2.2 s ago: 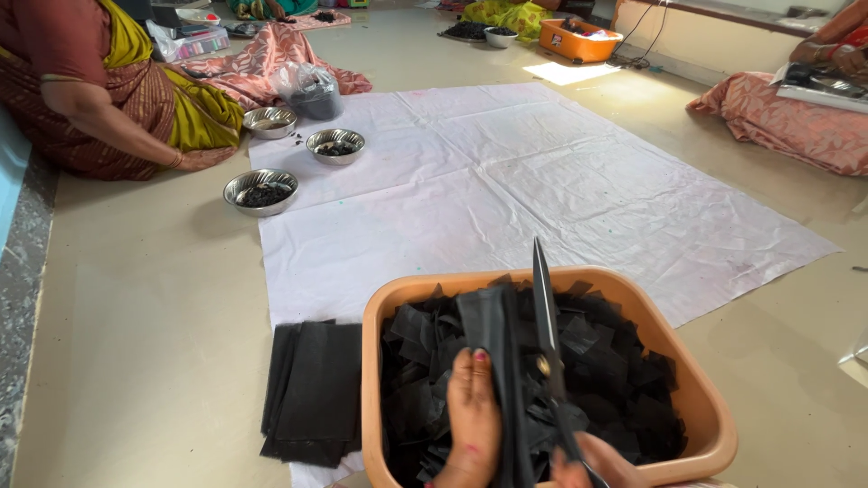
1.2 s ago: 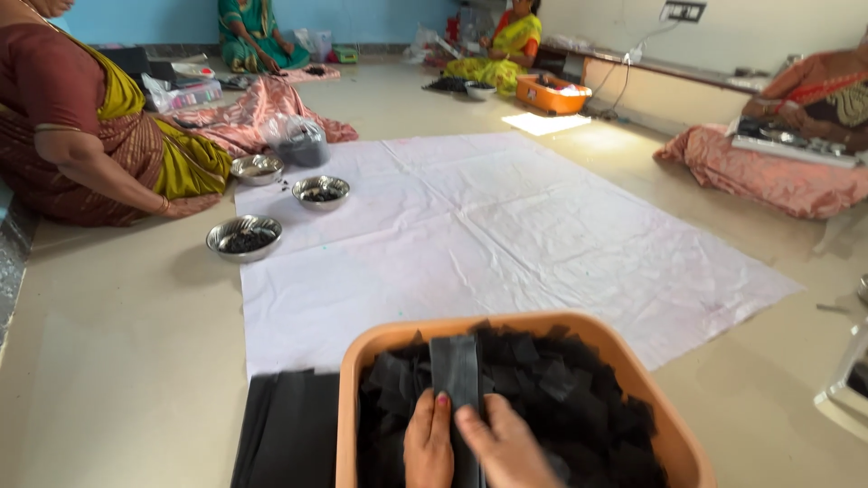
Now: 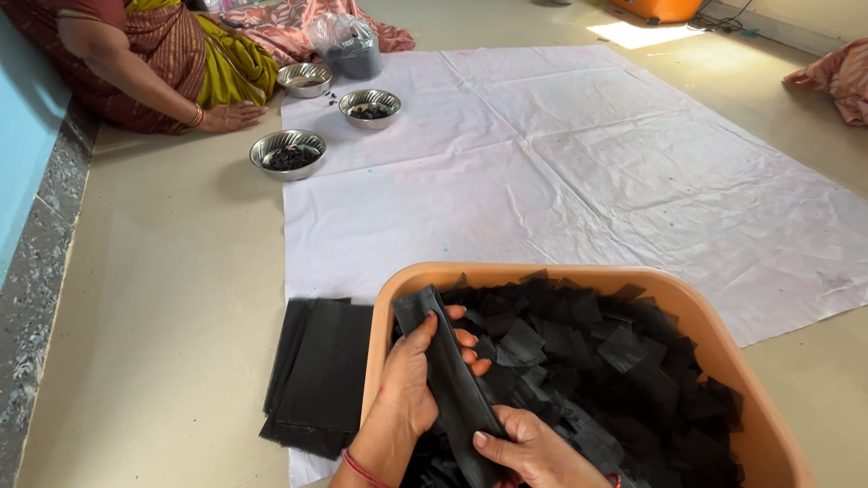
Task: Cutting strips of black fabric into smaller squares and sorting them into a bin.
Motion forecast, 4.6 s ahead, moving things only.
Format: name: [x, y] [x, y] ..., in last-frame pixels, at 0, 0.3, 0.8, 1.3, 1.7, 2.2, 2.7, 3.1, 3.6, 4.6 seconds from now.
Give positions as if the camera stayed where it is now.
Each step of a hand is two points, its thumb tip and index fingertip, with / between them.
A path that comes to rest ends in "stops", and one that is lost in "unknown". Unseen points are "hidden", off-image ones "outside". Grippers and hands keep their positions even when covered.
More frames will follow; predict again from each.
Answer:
bundle of black fabric strips: [453, 386] [448, 386] [447, 387] [442, 377] [437, 371] [439, 370] [439, 371] [437, 368] [445, 379] [464, 388]
left hand: [430, 315]/[461, 313] [426, 313]/[454, 315] [429, 320]/[454, 321] [408, 316]/[432, 314] [396, 315]/[418, 311] [396, 314]/[417, 309] [397, 315]/[423, 309] [399, 311]/[427, 306] [418, 312]/[446, 313] [442, 322]/[469, 321]
right hand: [474, 433]/[466, 434] [474, 446]/[468, 438] [476, 438]/[471, 444] [479, 426]/[476, 401] [490, 406]/[501, 400] [495, 396]/[504, 391] [495, 401]/[503, 398] [492, 403]/[479, 393] [482, 407]/[477, 419] [488, 412]/[482, 412]

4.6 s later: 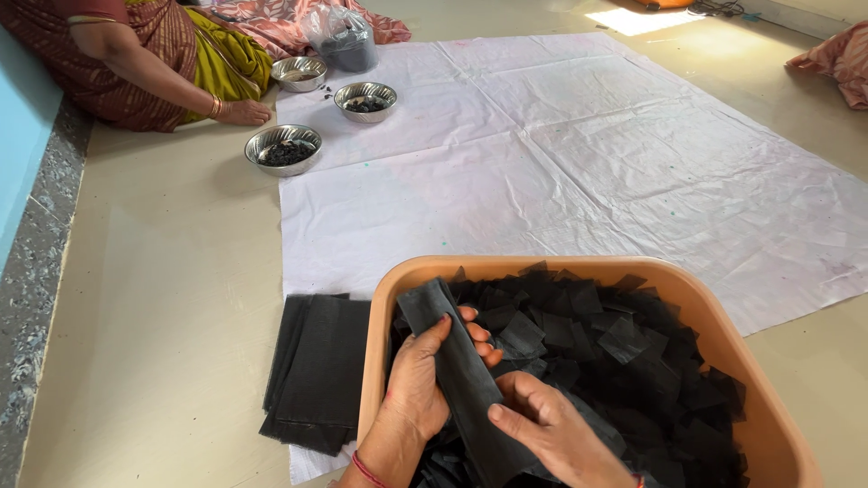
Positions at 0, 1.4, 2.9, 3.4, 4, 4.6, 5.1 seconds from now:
bundle of black fabric strips: [467, 382] [518, 370] [525, 410] [518, 414] [523, 398] stops
left hand: [444, 315]/[471, 315] [505, 363]/[500, 357] [496, 364]/[514, 348] [499, 360]/[510, 350] [517, 384]/[518, 400] [514, 384]/[509, 404] [518, 398]/[515, 409]
right hand: [491, 407]/[486, 406] [530, 369]/[518, 364] [545, 370]/[534, 356] [548, 383]/[531, 372] [561, 373]/[544, 362] [564, 370]/[543, 357] [550, 362]/[543, 364]

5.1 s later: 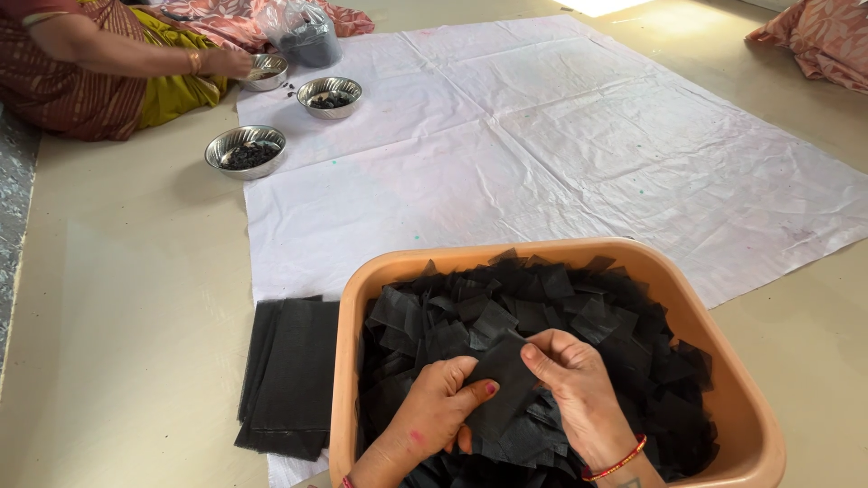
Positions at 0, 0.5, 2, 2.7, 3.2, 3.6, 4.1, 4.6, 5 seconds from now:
bundle of black fabric strips: [502, 385] [512, 401] [499, 373] [517, 398] [516, 401] [515, 409] [481, 378] [482, 384] [500, 400]
left hand: [496, 385]/[494, 396] [504, 400]/[482, 415] [498, 378]/[490, 394] [464, 355]/[490, 353] [456, 362]/[488, 361] [462, 379]/[490, 370] [472, 357]/[489, 368] [477, 360]/[480, 363] [497, 379]/[509, 373]
right hand: [526, 347]/[520, 349] [526, 353]/[533, 366] [527, 348]/[517, 346] [519, 357]/[487, 361] [519, 354]/[488, 368] [527, 367]/[491, 359] [521, 345]/[495, 375] [500, 362]/[499, 371] [533, 341]/[529, 328]

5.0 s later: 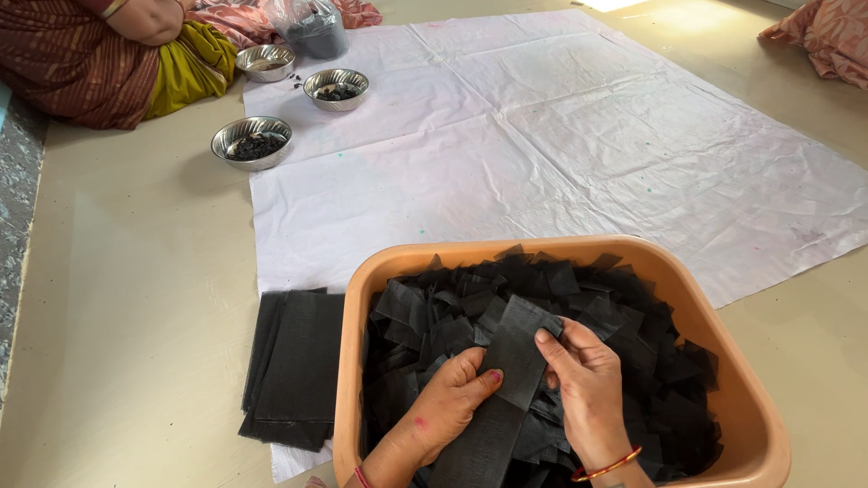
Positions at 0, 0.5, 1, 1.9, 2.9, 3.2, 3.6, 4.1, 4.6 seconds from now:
bundle of black fabric strips: [505, 393] [478, 396] [477, 395] [481, 396] [482, 401] [484, 401] [484, 402] [489, 390] [487, 386]
left hand: [502, 372]/[514, 367] [485, 360]/[500, 347] [452, 322]/[467, 337] [480, 343]/[497, 344] [488, 356]/[499, 344] [489, 357]/[498, 349] [491, 357]/[500, 352] [495, 362]/[506, 351] [491, 357]/[499, 348]
right hand: [539, 335]/[535, 322] [525, 373]/[497, 342] [522, 375]/[490, 349] [510, 350]/[505, 325] [509, 360]/[496, 334] [511, 366]/[495, 341] [502, 365]/[495, 342] [540, 338]/[534, 321] [536, 333]/[531, 330]

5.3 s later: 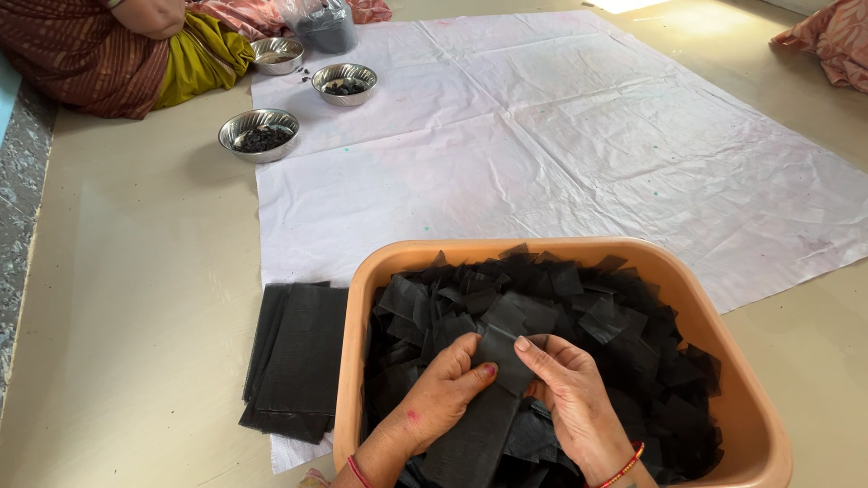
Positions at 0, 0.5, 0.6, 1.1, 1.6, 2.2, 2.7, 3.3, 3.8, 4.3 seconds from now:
bundle of black fabric strips: [491, 396] [498, 414] [500, 417] [497, 413] [492, 392] [488, 384] [483, 385] [486, 387] [501, 398] [502, 389]
left hand: [499, 367]/[510, 352] [510, 386]/[498, 382] [514, 391]/[498, 388] [508, 384]/[500, 377] [496, 363]/[503, 354] [495, 350]/[499, 341] [480, 379]/[486, 330] [483, 387]/[494, 332] [495, 401]/[489, 338] [492, 400]/[488, 337]
right hand: [524, 342]/[518, 347] [518, 352]/[517, 354] [520, 355]/[523, 356] [517, 350]/[515, 353] [526, 340]/[516, 344] [512, 352]/[503, 347] [531, 341]/[511, 338] [509, 371]/[505, 348] [544, 329]/[532, 340] [530, 341]/[525, 334]

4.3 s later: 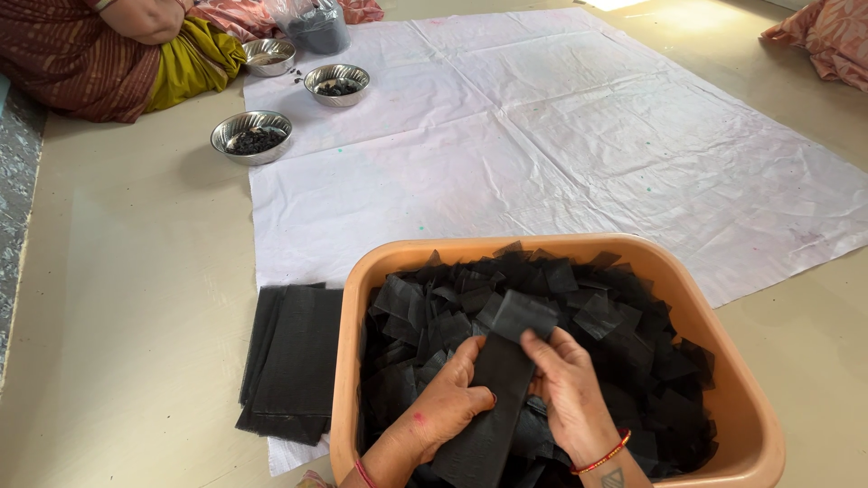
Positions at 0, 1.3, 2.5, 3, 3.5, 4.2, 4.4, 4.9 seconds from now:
bundle of black fabric strips: [499, 389] [513, 439] [494, 389] [468, 399] [461, 403] [475, 395] [476, 402] [489, 414]
left hand: [489, 399]/[485, 337] [474, 398]/[495, 366] [488, 366]/[488, 380] [468, 350]/[482, 355] [461, 343]/[474, 352] [480, 355]/[488, 359] [487, 364]/[493, 361] [500, 381]/[483, 377]
right hand: [526, 340]/[522, 333] [490, 405]/[480, 390] [546, 331]/[543, 331] [495, 366]/[494, 352] [491, 376]/[473, 358] [512, 342]/[509, 336] [508, 350]/[504, 357] [514, 352]/[522, 368]

